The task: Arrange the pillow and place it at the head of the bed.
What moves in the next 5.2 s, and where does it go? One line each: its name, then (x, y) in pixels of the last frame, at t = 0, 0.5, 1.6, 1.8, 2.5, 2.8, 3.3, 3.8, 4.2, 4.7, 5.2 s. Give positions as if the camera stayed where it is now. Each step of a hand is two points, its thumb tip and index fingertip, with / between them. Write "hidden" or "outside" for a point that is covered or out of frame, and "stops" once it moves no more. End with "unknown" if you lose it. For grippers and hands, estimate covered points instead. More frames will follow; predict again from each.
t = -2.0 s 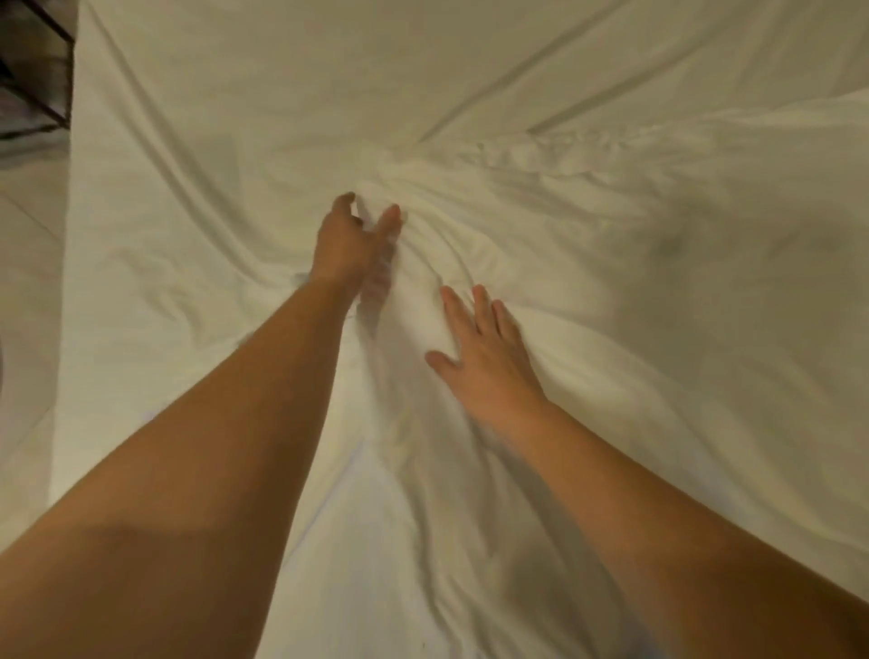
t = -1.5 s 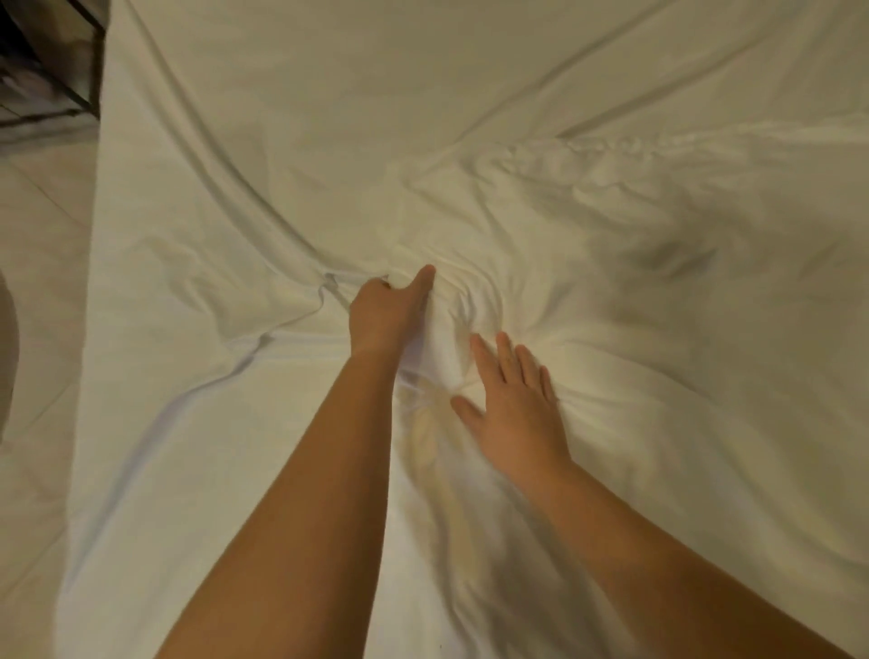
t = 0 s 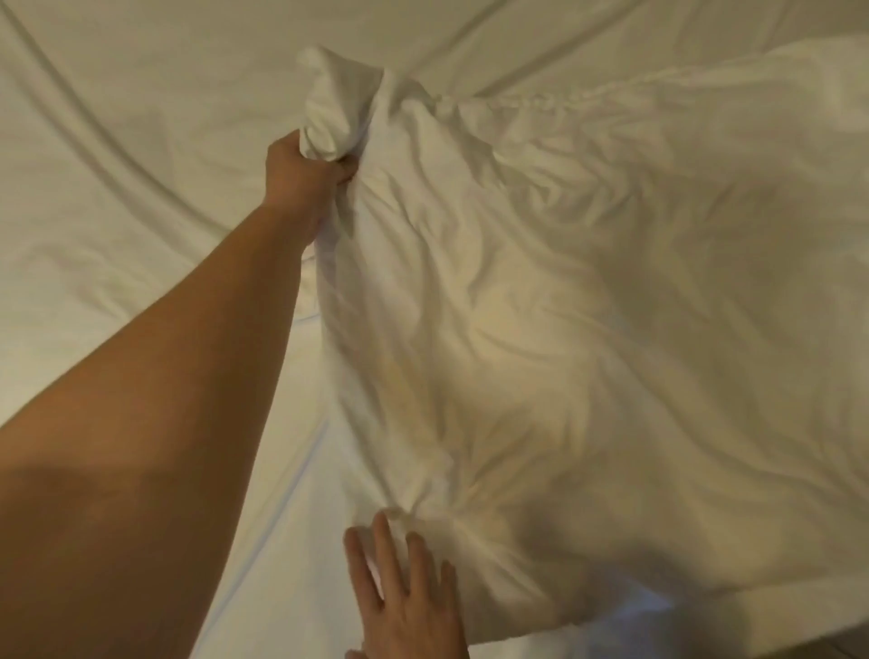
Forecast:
folded white sheet: (625, 333) (631, 346) outside outside (859, 288) (835, 288) (812, 276) (862, 254) (826, 256) outside (835, 275)
left hand: (358, 169)/(339, 143) (342, 175)/(329, 174) outside outside outside outside outside outside outside outside outside
right hand: (370, 652)/(380, 566) (395, 576)/(384, 562) outside outside outside outside outside outside outside outside outside

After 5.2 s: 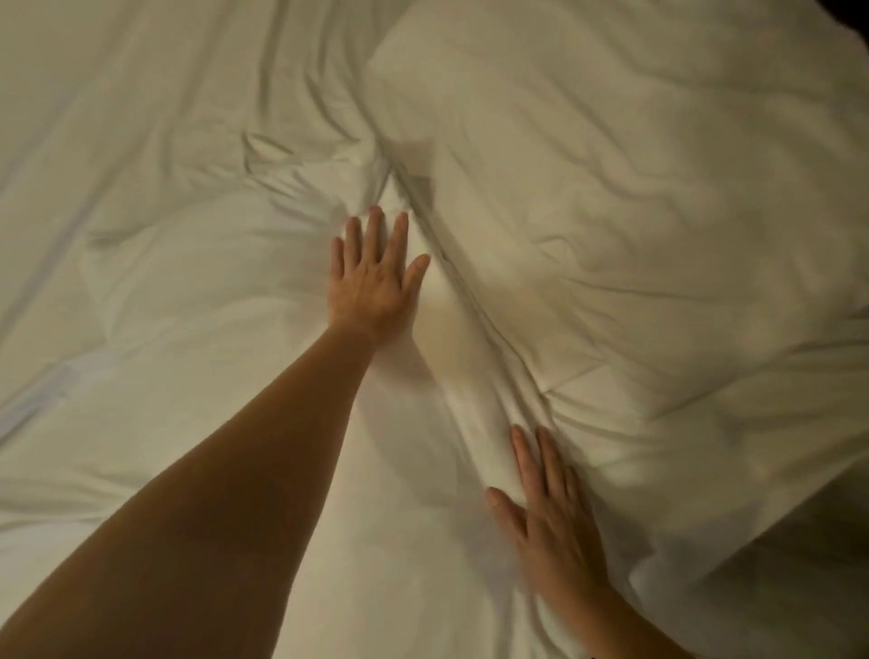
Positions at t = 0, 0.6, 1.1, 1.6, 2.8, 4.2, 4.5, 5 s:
folded white sheet: (326, 428) (326, 428) (326, 428) (326, 428) (323, 448) (556, 180) (629, 114) (614, 136)
white pillow: (638, 190) (638, 190) (638, 190) (668, 130) (686, 114) outside outside outside
left hand: (422, 259)/(399, 216) (452, 319)/(414, 307) (494, 322)/(421, 290) (479, 326)/(408, 300) (423, 349)/(382, 332) (641, 60)/(615, 30) outside (684, 47)/(637, 19)
right hand: (495, 491)/(525, 433) (549, 419)/(570, 363) (574, 235)/(581, 151) (580, 222)/(561, 134) (611, 165)/(583, 89) outside outside outside

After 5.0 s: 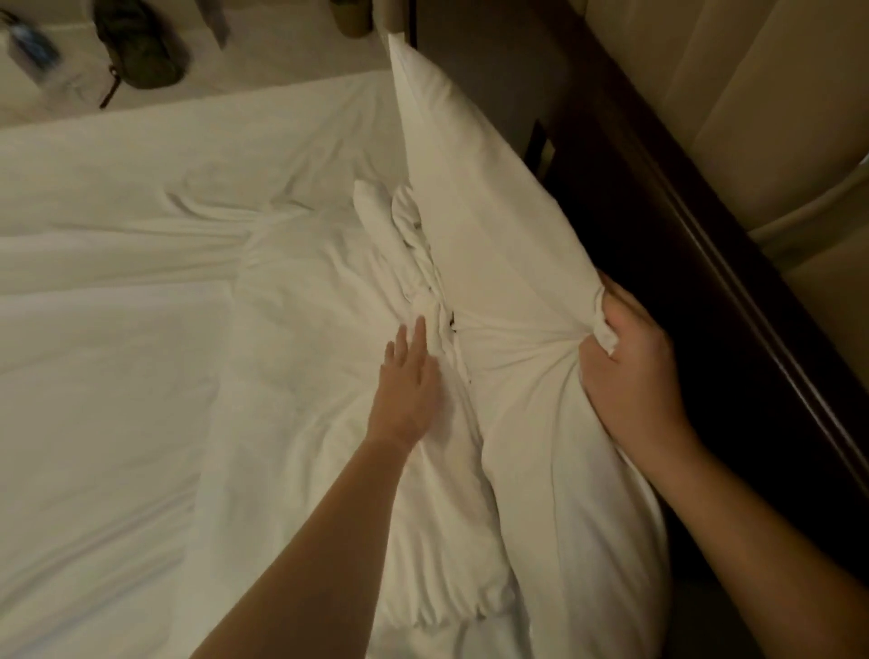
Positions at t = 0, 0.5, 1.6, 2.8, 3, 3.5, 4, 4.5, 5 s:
white pillow: (536, 347) (509, 360) (390, 350) (406, 385) (369, 384) (346, 419) (353, 411) (373, 411) (378, 411)
left hand: (429, 353)/(418, 320) (435, 296)/(440, 304) (261, 275)/(283, 290) (281, 382)/(287, 371) (207, 351)/(219, 341) (176, 430)/(201, 420) (188, 473)/(224, 485) (207, 489)/(214, 472) (260, 442)/(235, 397)
right hand: (598, 342)/(585, 275) (524, 352)/(566, 288) (217, 425)/(263, 339) (454, 372)/(482, 345) (417, 374)/(450, 329) (413, 442)/(464, 409) (435, 450)/(470, 447) (450, 423)/(476, 428) (419, 415)/(459, 370)

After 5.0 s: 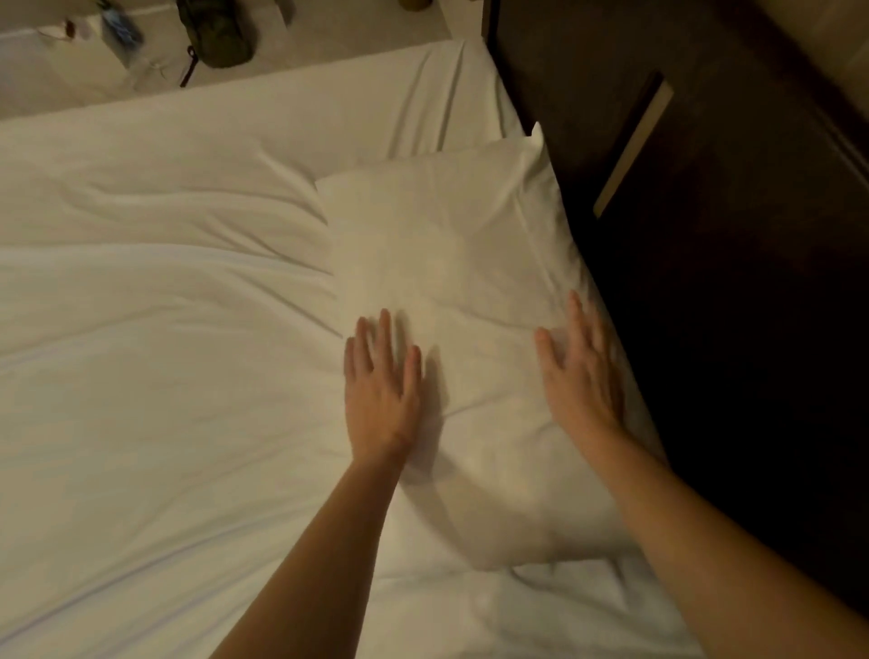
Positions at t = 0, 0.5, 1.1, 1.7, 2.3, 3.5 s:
left hand: (410, 349)/(383, 314) (400, 395)/(374, 361) (415, 287)/(397, 250) (362, 245)/(342, 226) (426, 217)/(415, 192) (416, 486)/(393, 438)
right hand: (541, 336)/(576, 299) (571, 373)/(595, 348) (521, 284)/(540, 246) (541, 221)/(560, 203) (499, 210)/(507, 187) (576, 454)/(605, 416)

